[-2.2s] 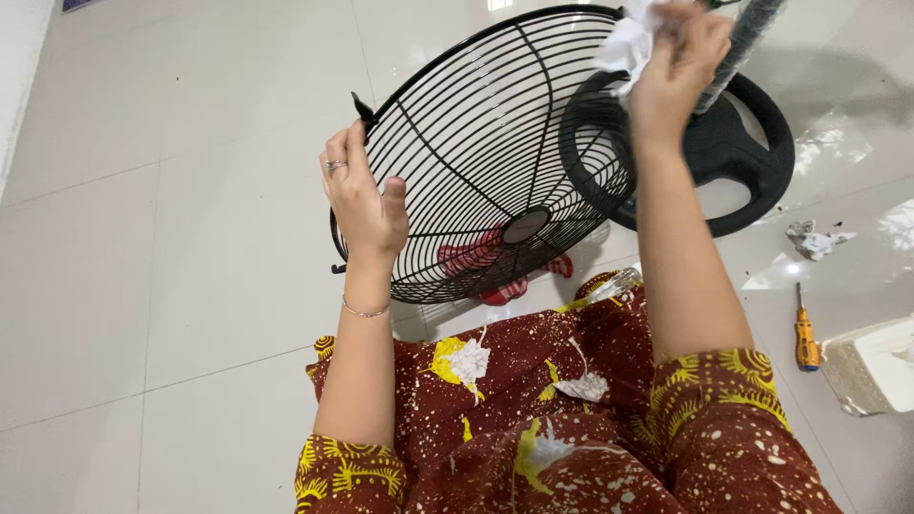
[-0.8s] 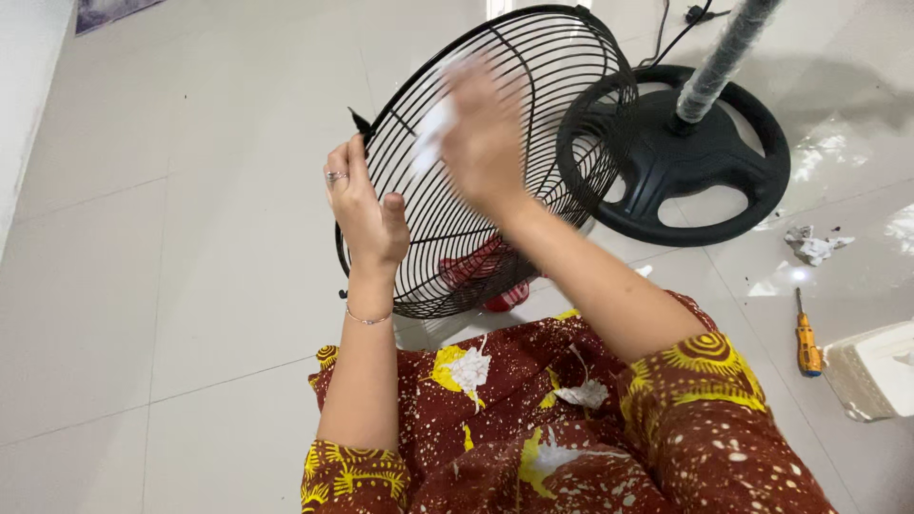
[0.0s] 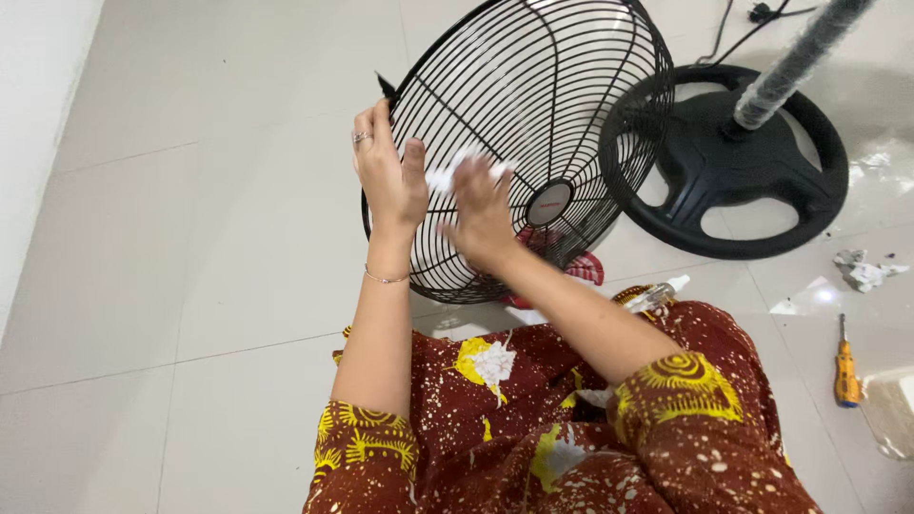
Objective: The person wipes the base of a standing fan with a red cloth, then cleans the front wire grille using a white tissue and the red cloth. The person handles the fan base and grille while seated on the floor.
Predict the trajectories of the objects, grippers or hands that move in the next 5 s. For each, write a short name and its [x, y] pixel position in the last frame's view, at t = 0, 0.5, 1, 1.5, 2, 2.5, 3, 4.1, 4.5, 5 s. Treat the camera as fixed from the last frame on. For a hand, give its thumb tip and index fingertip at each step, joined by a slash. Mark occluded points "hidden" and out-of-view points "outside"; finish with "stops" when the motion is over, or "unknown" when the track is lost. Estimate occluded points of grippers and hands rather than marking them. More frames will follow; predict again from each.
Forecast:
black wire fan grille: [517, 143] [501, 151] [514, 147] [515, 147] [528, 146] [551, 149] [529, 150] [524, 171] [523, 163] [523, 152]
white tissue: [460, 171] [549, 103] [431, 243] [536, 57] [644, 15] [471, 54] [689, 47] [710, 79] [628, 65] [508, 43]
left hand: [413, 138]/[387, 100] [413, 137]/[383, 103] [420, 131]/[381, 100] [448, 132]/[399, 100] [455, 141]/[411, 103] [437, 151]/[398, 113] [415, 158]/[378, 123] [410, 163]/[351, 117] [534, 90]/[504, 31] [508, 84]/[501, 34]
right hand: [435, 222]/[461, 163] [563, 107]/[558, 91] [447, 232]/[445, 228] [539, 78]/[539, 74] [659, 14]/[665, 5] [468, 110]/[475, 63] [701, 74]/[684, 50] [715, 88]/[710, 73] [710, 72]/[697, 59] [515, 102]/[514, 58]

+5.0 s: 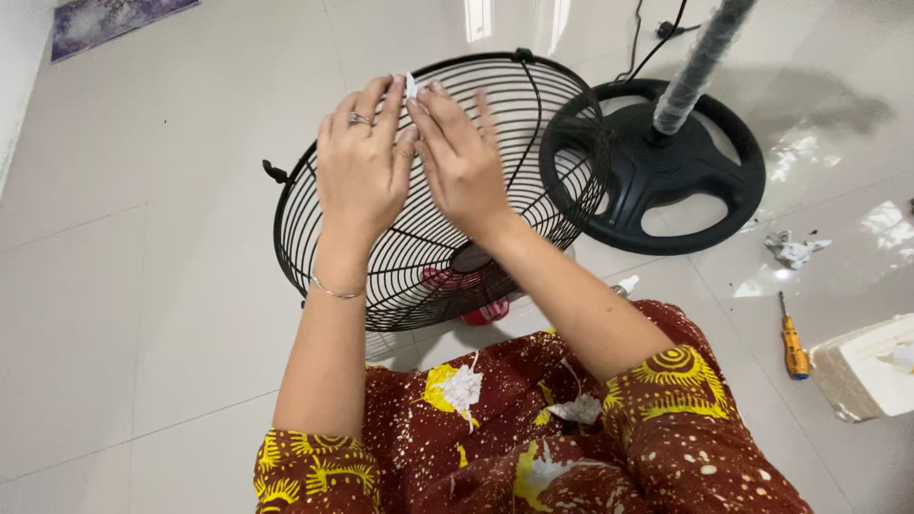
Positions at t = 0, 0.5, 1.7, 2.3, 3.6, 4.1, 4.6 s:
black wire fan grille: [440, 193] [431, 193] [416, 206] [419, 203] hidden hidden [419, 206]
white tissue: [411, 87] [551, 68] [388, 244] [389, 220] [380, 275] [364, 312] [417, 183]
left hand: [413, 128]/[399, 81] [397, 127]/[379, 85] [379, 123]/[362, 104] [394, 118]/[377, 95] unknown
right hand: [429, 142]/[420, 101] [534, 111]/[550, 74] [402, 261]/[391, 255] [404, 236]/[397, 229] [388, 282]/[382, 279] [367, 315]/[359, 309] [420, 208]/[411, 194]

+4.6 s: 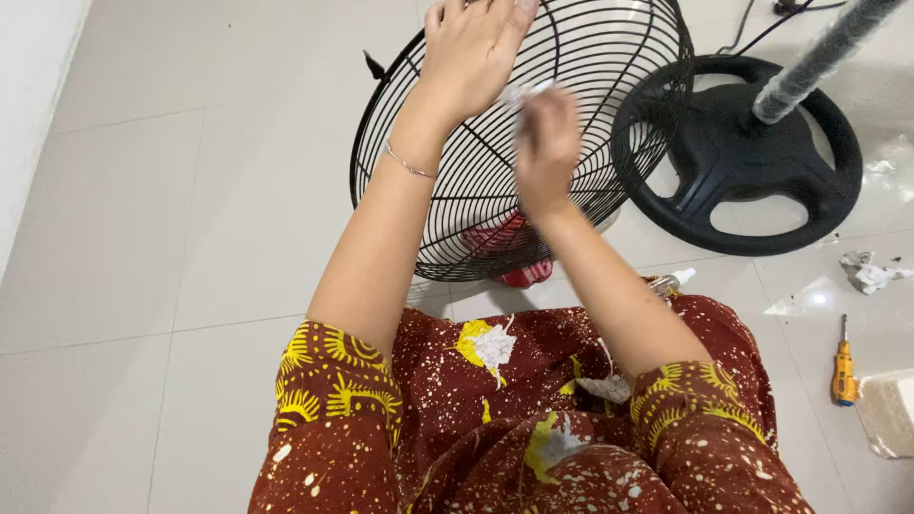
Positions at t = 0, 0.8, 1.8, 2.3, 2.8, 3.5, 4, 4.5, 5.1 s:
black wire fan grille: [520, 121] [520, 113] [538, 115] [540, 118] [511, 141] [583, 105] [546, 128] [532, 133] [534, 118]
white tissue: [526, 94] [614, 186] outside [703, 64] [630, 207] [680, 132] [735, 52] [717, 41] outside
left hand: [521, 8]/outside [517, 30]/outside [553, 34]/outside [537, 57]/outside [527, 58]/[477, 12] [349, 75]/[363, 116] [351, 169]/[371, 183] [415, 127]/[371, 84] [479, 12]/[463, 56]
right hand: [520, 125]/[517, 105] [614, 190]/[618, 191] [615, 46]/outside [691, 107]/[698, 85] [638, 185]/[629, 176] [856, 59]/[839, 43] [746, 77]/[736, 63] [725, 76]/[721, 64] [702, 34]/[703, 13]

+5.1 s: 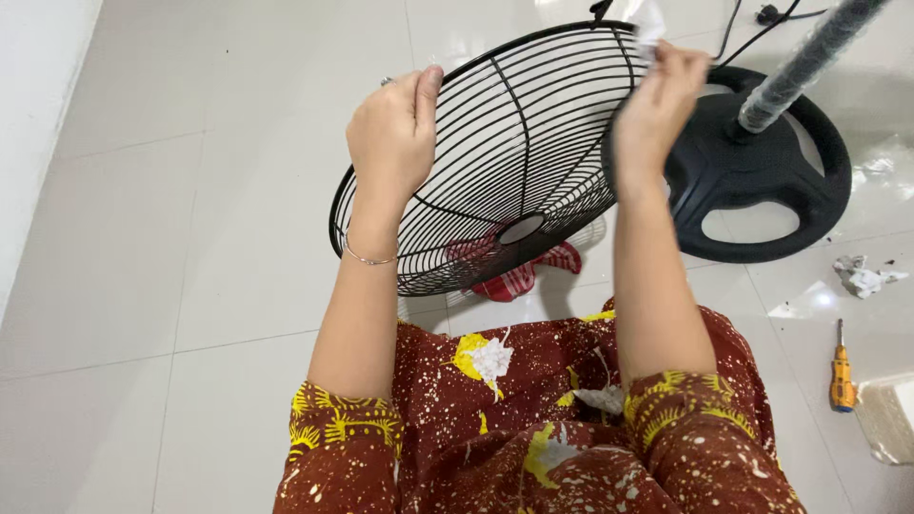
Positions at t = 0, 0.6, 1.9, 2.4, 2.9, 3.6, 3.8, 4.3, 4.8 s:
black wire fan grille: [493, 160] [484, 160] [516, 154] [492, 150] stops
white tissue: [650, 29] [640, 32] [456, 108] [670, 76] [621, 97] [620, 117] [468, 153] [582, 132] [480, 195]
left hand: [429, 69]/[421, 106] [419, 73]/[410, 117] [423, 73]/[419, 105] [414, 63]/[404, 103] [415, 51]/[397, 100] [412, 51]/[397, 99] [403, 46]/[390, 96] [401, 49]/[389, 100] [397, 43]/[385, 95]
right hand: [650, 67]/[650, 48] [649, 65]/[645, 53] [488, 99]/[464, 72] [672, 101]/[672, 93] [624, 112]/[624, 108] [599, 131]/[606, 126] [485, 166]/[485, 152] [589, 132]/[589, 128] [483, 197]/[485, 165]

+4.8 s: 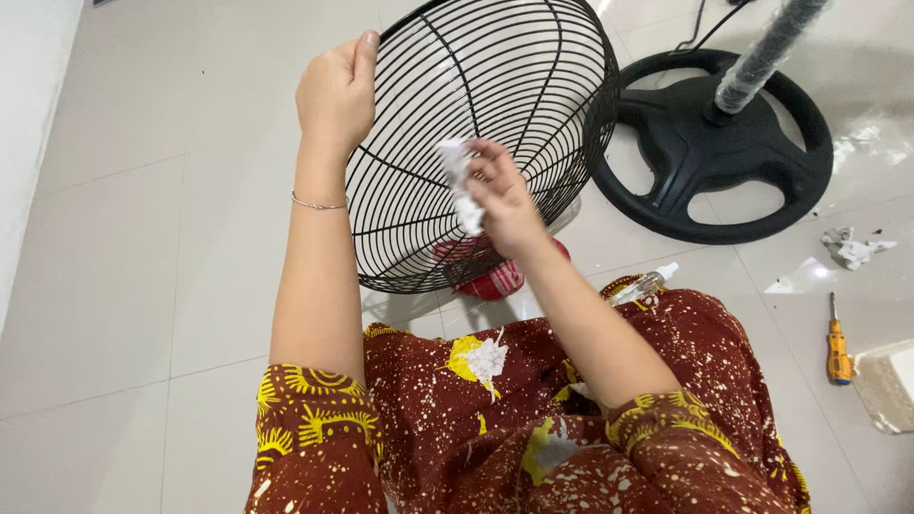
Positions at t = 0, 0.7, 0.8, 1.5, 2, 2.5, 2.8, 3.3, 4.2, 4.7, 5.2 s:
white tissue: [461, 183] [599, 128] [606, 116] [562, 108] [407, 260] [495, 86] [392, 141] [610, 127] [579, 177] [417, 186] [570, 106]
left hand: [366, 29]/[358, 85] [370, 30]/[361, 86] [371, 30]/[362, 86] [358, 37]/[356, 90] [358, 31]/[359, 83] [366, 32]/[359, 82] [366, 25]/[363, 75] [368, 23]/[362, 75] [382, 19]/[372, 74] [374, 19]/[370, 71] [376, 28]/[371, 79]
right hand: [465, 184]/[464, 152] [606, 126]/[620, 106] [606, 116]/[631, 96] [563, 108]/[568, 104] [409, 262]/[406, 255] [488, 99]/[491, 90] [413, 141]/[410, 138] [616, 120]/[616, 121] [586, 167]/[581, 172] [420, 191]/[424, 186] [571, 100]/[575, 104]

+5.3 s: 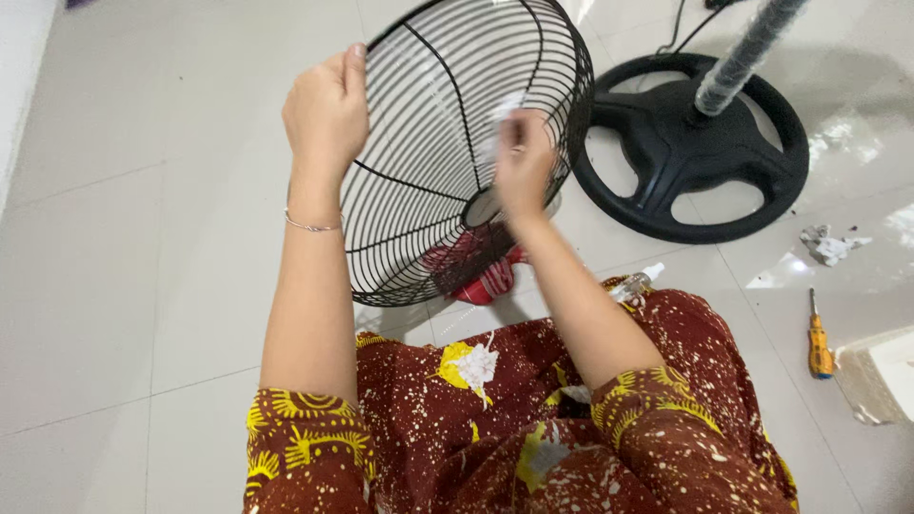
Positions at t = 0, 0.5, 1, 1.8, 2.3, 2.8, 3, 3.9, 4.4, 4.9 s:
black wire fan grille: [448, 148] [446, 149] [444, 149] [449, 149] [479, 173] [447, 192] [397, 199] [427, 195] [456, 174] [464, 159]
white tissue: [506, 117] [539, 114] [521, 114] [469, 183] [698, 158] [598, 216] [521, 284] [465, 297] [579, 190] [618, 157]
left hand: [354, 44]/[352, 96] [352, 44]/[348, 100] [354, 44]/[345, 102] [362, 46]/[355, 97] [396, 99]/[367, 100] [323, 85]/[289, 64] [290, 53]/[275, 72] [370, 143]/[404, 62] [363, 114]/[391, 71] [348, 66]/[385, 44]
right hand: [506, 131]/[511, 131] [534, 107]/[538, 107] [524, 114]/[524, 102] [483, 173]/[478, 161] [715, 148]/[708, 132] [611, 201]/[602, 196] [536, 275]/[533, 262] [478, 301]/[474, 286] [594, 192]/[597, 184] [635, 155]/[637, 147]

